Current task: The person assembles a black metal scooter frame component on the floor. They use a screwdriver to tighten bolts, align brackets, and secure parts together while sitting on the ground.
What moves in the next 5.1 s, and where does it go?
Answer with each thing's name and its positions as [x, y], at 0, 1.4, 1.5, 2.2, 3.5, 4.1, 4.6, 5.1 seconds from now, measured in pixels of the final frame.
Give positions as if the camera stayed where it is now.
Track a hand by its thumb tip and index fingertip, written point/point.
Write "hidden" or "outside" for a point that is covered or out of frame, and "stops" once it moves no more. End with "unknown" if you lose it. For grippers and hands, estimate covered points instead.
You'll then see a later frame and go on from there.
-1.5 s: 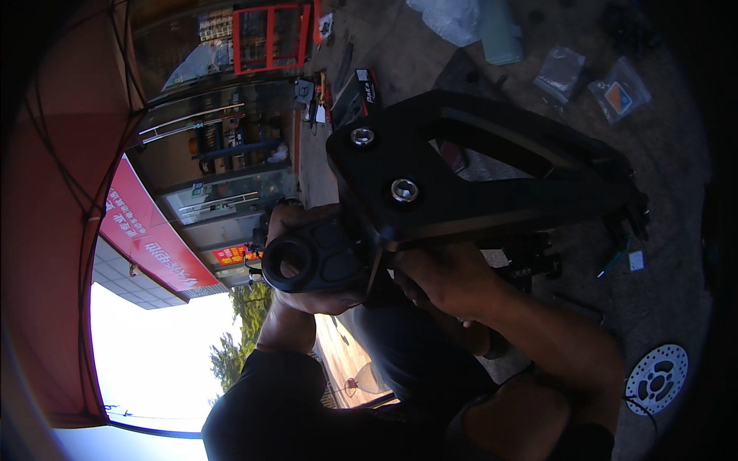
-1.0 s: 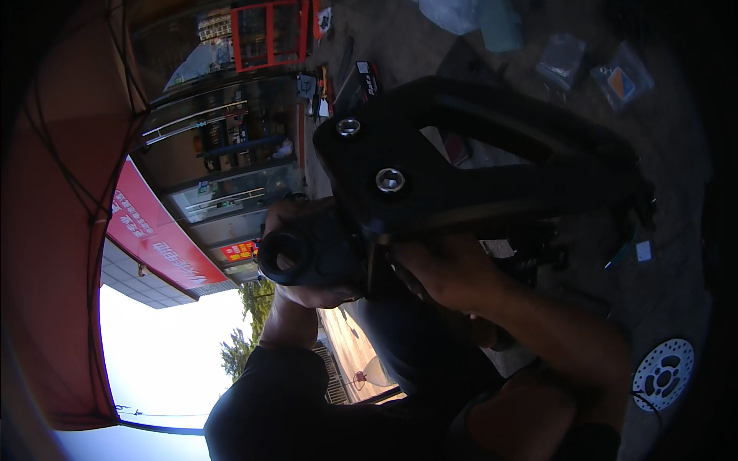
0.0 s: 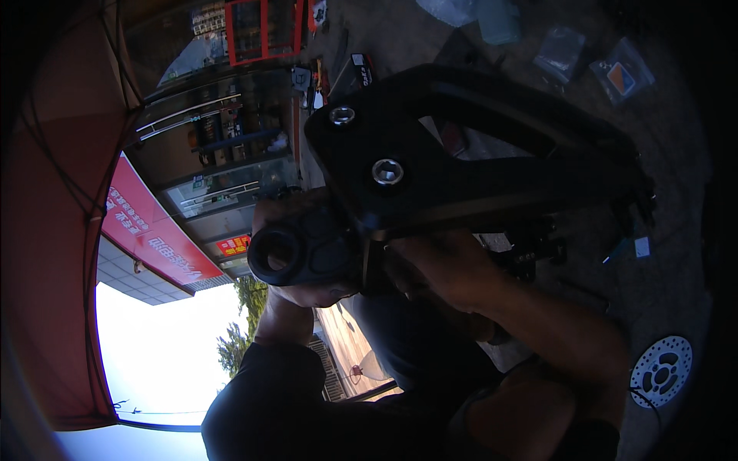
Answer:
black metal swingarm frame: [464, 164] [467, 160] [467, 160] [461, 161] [468, 164] [463, 157] [460, 158] [447, 150]
black pivot bracket with round hole: [300, 250] [303, 246] [303, 245] [303, 248] [315, 245] [310, 247] [302, 253] [295, 237]
left hand: [342, 290]/[295, 205] [353, 292]/[301, 203] [352, 293]/[303, 203] [341, 294]/[306, 196] [366, 294]/[324, 205] [360, 293]/[315, 199] [344, 303]/[312, 195] [264, 270]/[299, 175]
right hand: [387, 236]/[374, 244] [396, 233]/[386, 235] [397, 233]/[387, 234] [381, 227]/[372, 233] [388, 240]/[387, 230] [398, 228]/[388, 217] [383, 221]/[371, 224] [377, 202]/[371, 211]

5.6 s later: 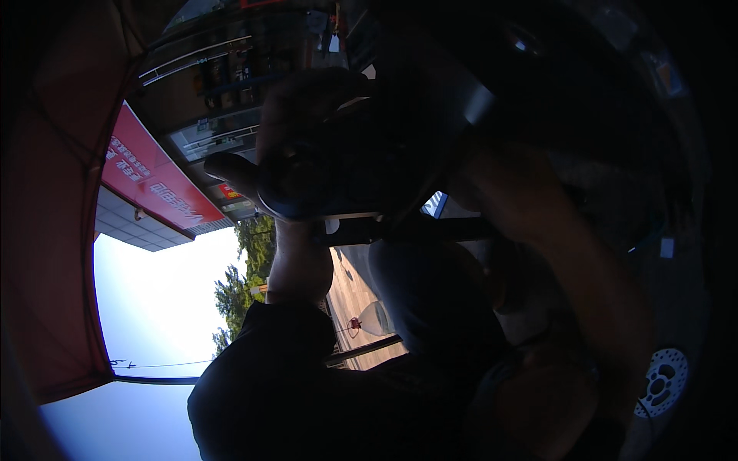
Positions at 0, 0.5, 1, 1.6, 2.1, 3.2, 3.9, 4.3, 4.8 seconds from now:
black metal swingarm frame: [519, 92] [529, 103] [504, 87] [499, 84] [533, 83] [538, 91] stops
black pivot bracket with round hole: [325, 171] [343, 169] [351, 169] [364, 155] [375, 154] [355, 162] stops
left hand: [209, 170]/[308, 73] [221, 183]/[316, 84] [282, 202]/[386, 89] [309, 231]/[400, 85] [421, 234]/[407, 96] [409, 224]/[392, 108] stops
right hand: [435, 151]/[436, 171] [448, 191]/[450, 164] [481, 176]/[478, 149] [495, 131]/[484, 127] [475, 131]/[465, 136] [447, 148]/[435, 146] [460, 139]/[448, 143] [449, 138]/[440, 140] [458, 140]/[446, 148]

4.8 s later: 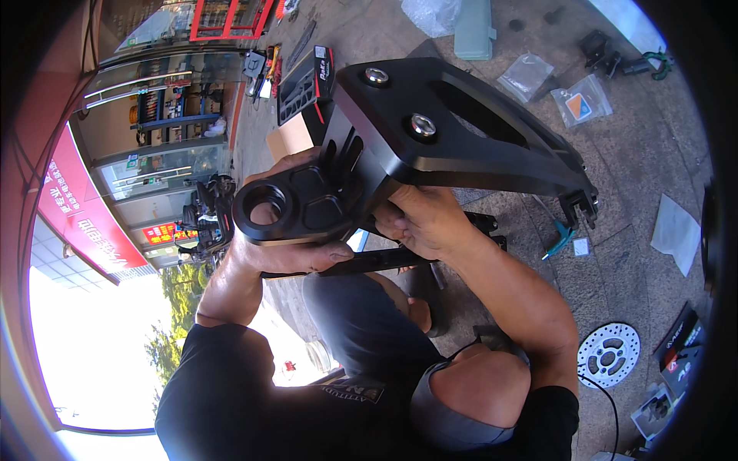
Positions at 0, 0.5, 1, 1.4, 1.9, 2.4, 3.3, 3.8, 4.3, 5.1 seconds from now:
black metal swingarm frame: [445, 141] [445, 140] [442, 141] [433, 137] [446, 138] [448, 140] [445, 139] [451, 140] [451, 142] [459, 153]
black pivot bracket with round hole: [291, 206] [289, 208] [284, 207] [276, 207] [285, 205] [288, 208] [290, 209] [296, 205] [316, 208] [323, 210]
left hand: [341, 254]/[324, 157] [341, 257]/[324, 161] [337, 252]/[320, 163] [330, 248]/[314, 151] [334, 247]/[318, 156] [335, 252]/[320, 156] [342, 253]/[332, 170] [343, 253]/[331, 155] [350, 260]/[339, 168] [355, 259]/[336, 164]
right hand: [378, 183]/[368, 190] [377, 183]/[369, 194] [374, 187]/[361, 184] [364, 177]/[354, 195] [368, 178]/[363, 188] [367, 180]/[366, 199] [506, 210]/[508, 198] [442, 198]/[445, 203] [368, 185]/[368, 215] [382, 196]/[360, 181]

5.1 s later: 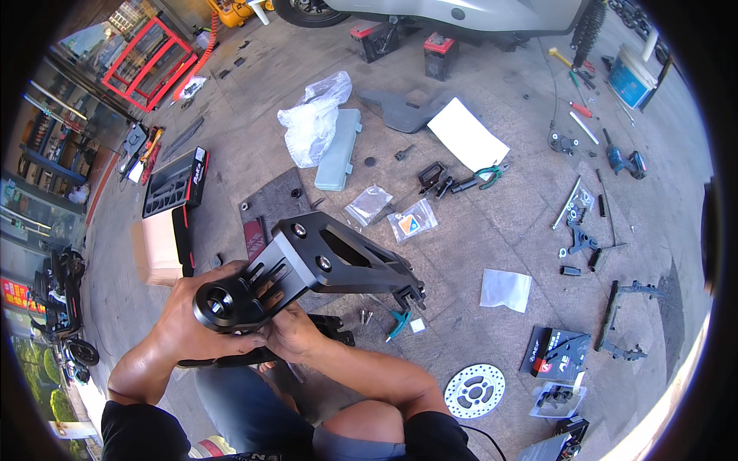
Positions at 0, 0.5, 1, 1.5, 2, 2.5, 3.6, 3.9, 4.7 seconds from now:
black pivot bracket with round hole: [228, 305] [231, 304] [229, 304] [227, 306] [223, 304] [222, 303] [214, 302] [229, 302] [247, 299]
left hand: [254, 343]/[239, 271] [258, 346]/[236, 274] [256, 348]/[238, 275] [254, 345]/[234, 273] [249, 343]/[225, 277] [246, 340]/[224, 277] [249, 341]/[225, 273] [256, 342]/[231, 277] [264, 334]/[233, 275]
right hand: [265, 298]/[245, 286] [262, 292]/[248, 289] [262, 300]/[248, 295] [263, 299]/[244, 292] [261, 292]/[244, 294] [262, 286]/[249, 300] [258, 286]/[247, 304] [268, 286]/[258, 294] [280, 290]/[260, 281]

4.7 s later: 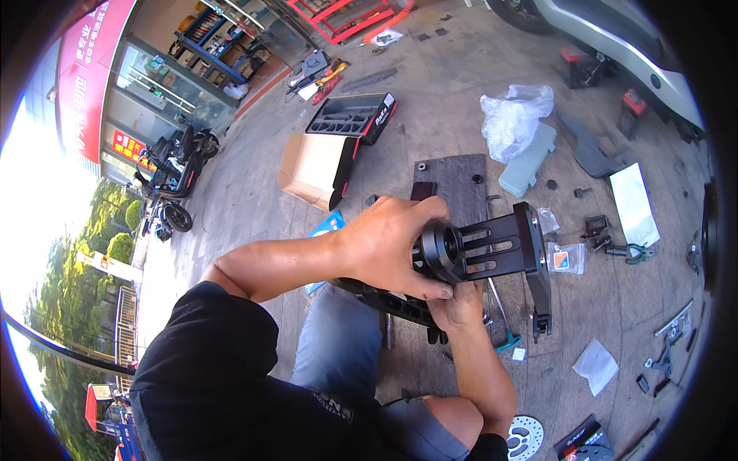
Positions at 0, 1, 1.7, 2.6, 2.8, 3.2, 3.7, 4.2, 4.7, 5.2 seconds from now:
black metal swingarm frame: [515, 248] [516, 255] [501, 245] [492, 238] [494, 238] [492, 236] [489, 235] [483, 238] [510, 250] [520, 255]
black pivot bracket with round hole: [441, 251] [434, 249] [410, 235] [423, 235] [425, 235] [409, 232] [405, 230] [389, 228] [429, 248] [454, 258]
left hand: [437, 290]/[437, 223] [431, 288]/[438, 224] [419, 286]/[426, 211] [426, 299]/[427, 205] [427, 301]/[429, 208] [416, 289]/[417, 206] [419, 285]/[412, 200] [394, 284]/[412, 211] [424, 292]/[441, 226] [443, 294]/[451, 228]
right hand: [463, 258]/[442, 241] [457, 253]/[436, 244] [445, 246]/[427, 258] [442, 241]/[426, 255] [442, 243]/[426, 255] [443, 244]/[429, 247] [441, 244]/[424, 241] [415, 245]/[403, 233] [440, 255]/[434, 239] [479, 248]/[456, 231]

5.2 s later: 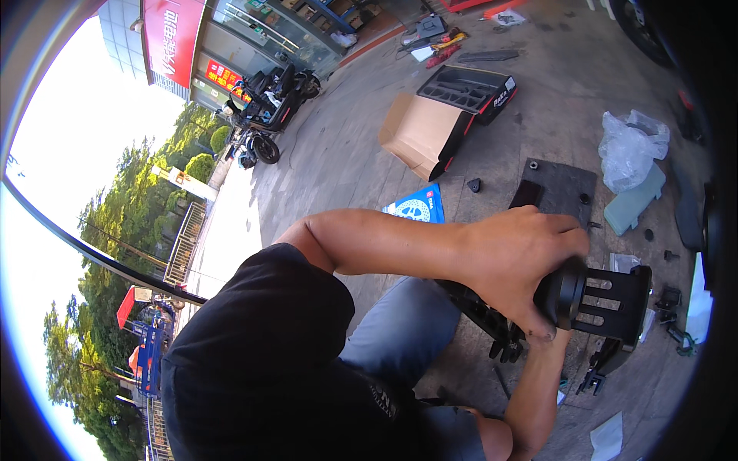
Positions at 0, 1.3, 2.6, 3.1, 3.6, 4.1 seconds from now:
black metal swingarm frame: [613, 311] [616, 311] [600, 303] [596, 293] stops
black pivot bracket with round hole: [562, 294] [560, 294] [534, 269] [533, 264] stops
left hand: [536, 326]/[570, 260] [536, 328]/[570, 260] [515, 314]/[555, 252] [515, 312]/[557, 252] [511, 314]/[551, 248] [515, 316]/[553, 244]
right hand: [577, 283]/[560, 254] [566, 292]/[555, 258] [538, 268]/[534, 246] [531, 260]/[527, 241] [534, 263]/[525, 249] [530, 265]/[520, 249]

